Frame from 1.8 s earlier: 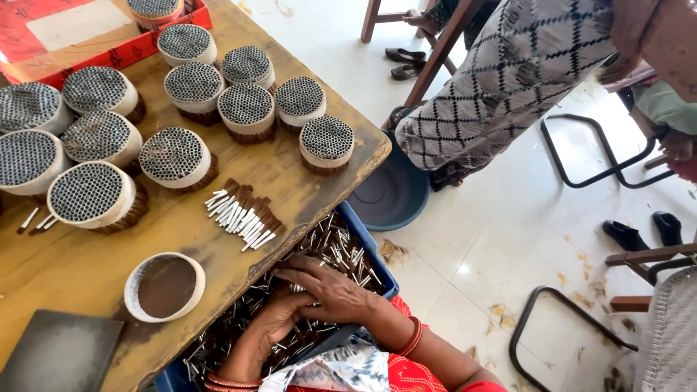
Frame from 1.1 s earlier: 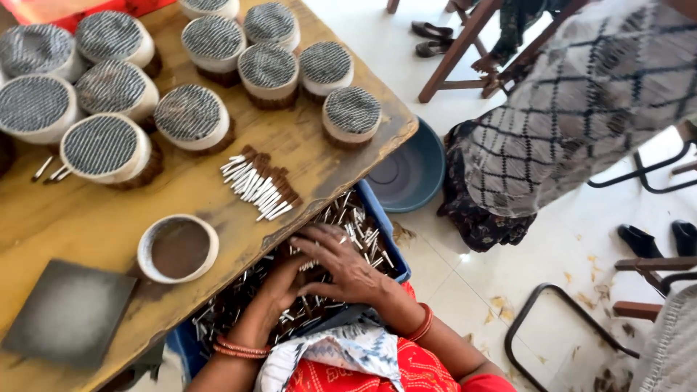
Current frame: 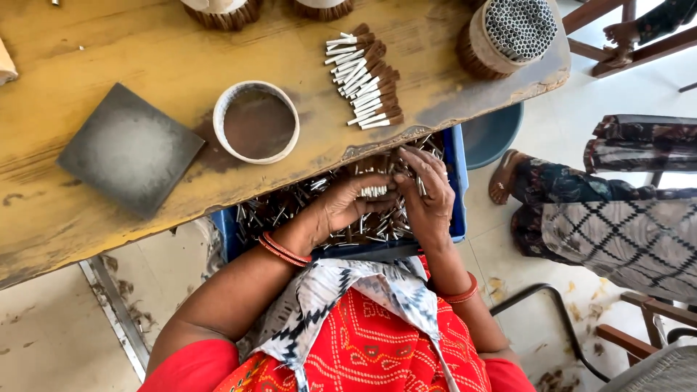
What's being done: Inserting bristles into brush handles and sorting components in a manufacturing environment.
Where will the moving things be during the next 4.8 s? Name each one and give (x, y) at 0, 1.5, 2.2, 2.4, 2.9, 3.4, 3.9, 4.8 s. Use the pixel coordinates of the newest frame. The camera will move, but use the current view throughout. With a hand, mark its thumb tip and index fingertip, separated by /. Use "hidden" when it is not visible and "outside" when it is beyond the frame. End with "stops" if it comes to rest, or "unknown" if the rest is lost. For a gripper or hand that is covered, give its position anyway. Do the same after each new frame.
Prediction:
bunch of brown-bristled brush heads: (374, 187) (379, 181) (364, 185) (342, 182) (366, 182) (394, 181) (260, 101) (254, 68)
left hand: (384, 179)/(391, 168) (390, 195)/(398, 174) (383, 202)/(388, 174) (367, 190)/(365, 169) (383, 218)/(376, 142) (392, 210)/(393, 200) (399, 220)/(391, 202) (368, 181)/(365, 154)
right hand: (399, 175)/(399, 159) (373, 207)/(390, 156) (375, 213)/(370, 161) (365, 209)/(375, 154) (365, 216)/(377, 193) (412, 156)/(415, 169) (223, 113)/(224, 95) (380, 241)/(386, 223)

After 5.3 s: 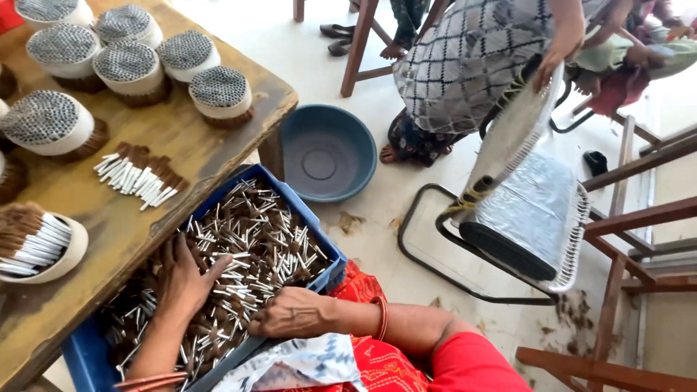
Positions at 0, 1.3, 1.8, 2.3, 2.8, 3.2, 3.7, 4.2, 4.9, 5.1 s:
bunch of brown-bristled brush heads: hidden hidden hidden hidden (198, 266) (217, 264) (192, 257) (221, 263) (222, 252) (216, 274)
left hand: (228, 257)/(179, 228) (245, 287)/(210, 236) (237, 294)/(214, 257) (236, 280)/(218, 256) (196, 248)/(209, 246) (249, 271)/(240, 256) (228, 253)/(217, 238) (213, 241)/(230, 239) (247, 256)/(231, 239) (199, 244)/(217, 240)
right hand: (268, 325)/(266, 320) (267, 326)/(264, 320) (269, 327)/(259, 320) (182, 305)/(172, 281) (211, 265)/(203, 252) (213, 279)/(198, 262) (201, 267)/(199, 249) (228, 250)/(215, 242) (230, 251)/(223, 244) (223, 257)/(213, 249)

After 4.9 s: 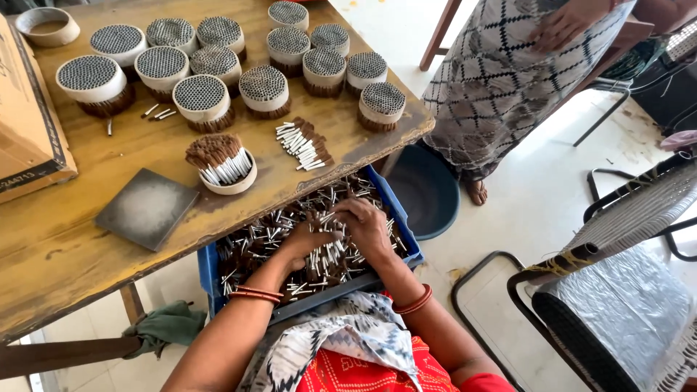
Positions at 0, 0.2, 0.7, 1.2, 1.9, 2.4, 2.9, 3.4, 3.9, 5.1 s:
bunch of brown-bristled brush heads: (323, 222) (315, 236) (315, 236) (313, 226) (309, 244) (303, 225) (302, 230) (303, 229) (308, 223) (309, 225)
left hand: (338, 235)/(327, 219) (311, 208)/(321, 213) (334, 248)/(324, 223) (332, 238)/(323, 218) (322, 242)/(327, 223) (324, 236)/(318, 222) (310, 209)/(315, 210) (313, 210)/(327, 211) (328, 237)/(322, 222) (324, 235)/(315, 222)
right hand: (336, 222)/(333, 214) (332, 222)/(328, 213) (321, 232)/(315, 225) (307, 235)/(306, 211) (294, 267)/(285, 217) (312, 232)/(301, 224) (313, 256)/(287, 244) (303, 248)/(300, 234) (317, 224)/(309, 215) (310, 231)/(301, 220)

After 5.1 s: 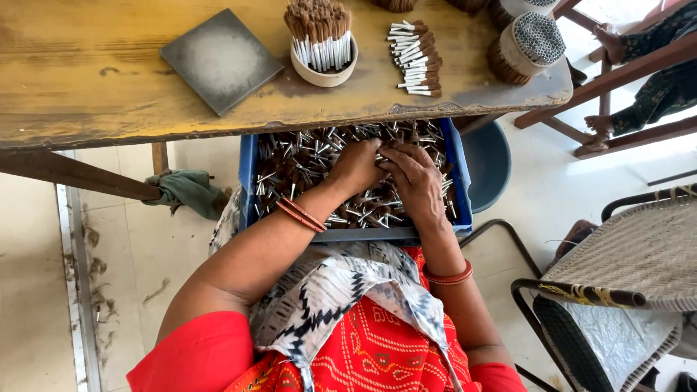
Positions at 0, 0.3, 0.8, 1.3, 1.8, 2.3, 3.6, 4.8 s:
left hand: (388, 171)/(383, 154) (385, 172)/(383, 157) (393, 140)/(397, 142) (399, 166)/(393, 142) (398, 173)/(394, 146) (394, 165)/(388, 155) (395, 166)/(402, 156) (388, 169)/(390, 157)
right hand: (388, 164)/(385, 148) (387, 168)/(384, 147) (388, 166)/(390, 153) (401, 155)/(415, 132) (385, 168)/(408, 131) (396, 164)/(395, 150) (369, 184)/(381, 139) (371, 185)/(379, 151)

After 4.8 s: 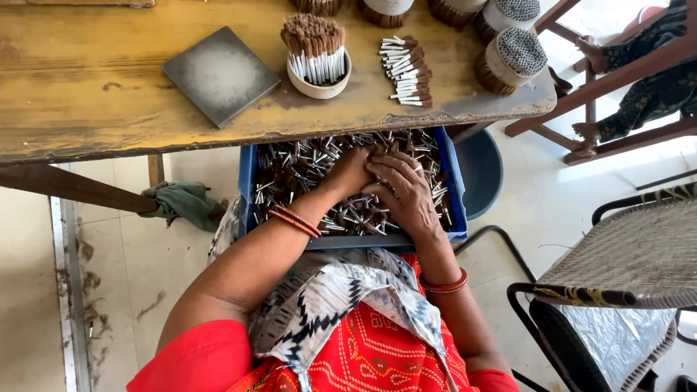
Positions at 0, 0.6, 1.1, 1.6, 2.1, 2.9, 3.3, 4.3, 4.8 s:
left hand: (382, 176)/(383, 165) (391, 163)/(387, 157) (399, 172)/(402, 156) (390, 175)/(383, 160) (393, 154)/(397, 155) (387, 171)/(383, 161) (387, 149)/(390, 148) (395, 181)/(399, 163) (390, 175)/(386, 159)
right hand: (366, 192)/(373, 159) (390, 168)/(397, 152) (417, 158)/(414, 150) (387, 172)/(391, 156) (402, 166)/(406, 155) (387, 170)/(388, 156) (396, 169)/(394, 155) (364, 197)/(384, 144) (393, 170)/(395, 155)

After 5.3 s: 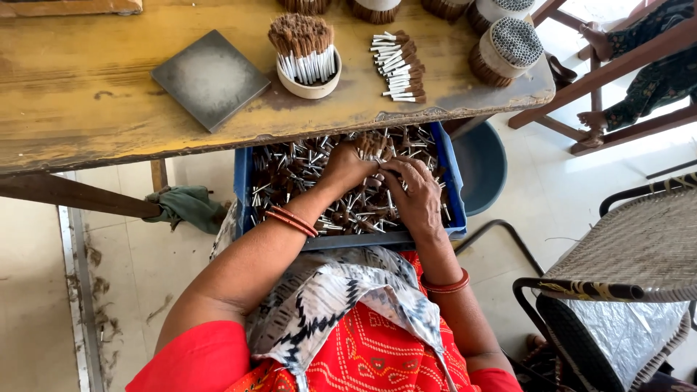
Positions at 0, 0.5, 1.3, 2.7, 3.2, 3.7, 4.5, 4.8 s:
bunch of brown-bristled brush heads: (372, 148) (366, 158) (375, 158) (381, 173) (398, 179) (375, 182) (387, 168) (389, 167)
left hand: (388, 163)/(384, 156) (378, 149)/(386, 150) (389, 165)/(391, 155) (391, 192)/(394, 166) (401, 179)/(408, 158) (390, 191)/(398, 175) (392, 178)/(401, 130) (390, 183)/(401, 141)
right hand: (386, 172)/(388, 160) (379, 185)/(366, 173) (417, 156)/(414, 153) (374, 187)/(388, 138) (402, 163)/(409, 145) (368, 195)/(378, 142) (392, 160)/(393, 153) (391, 157)/(392, 151)

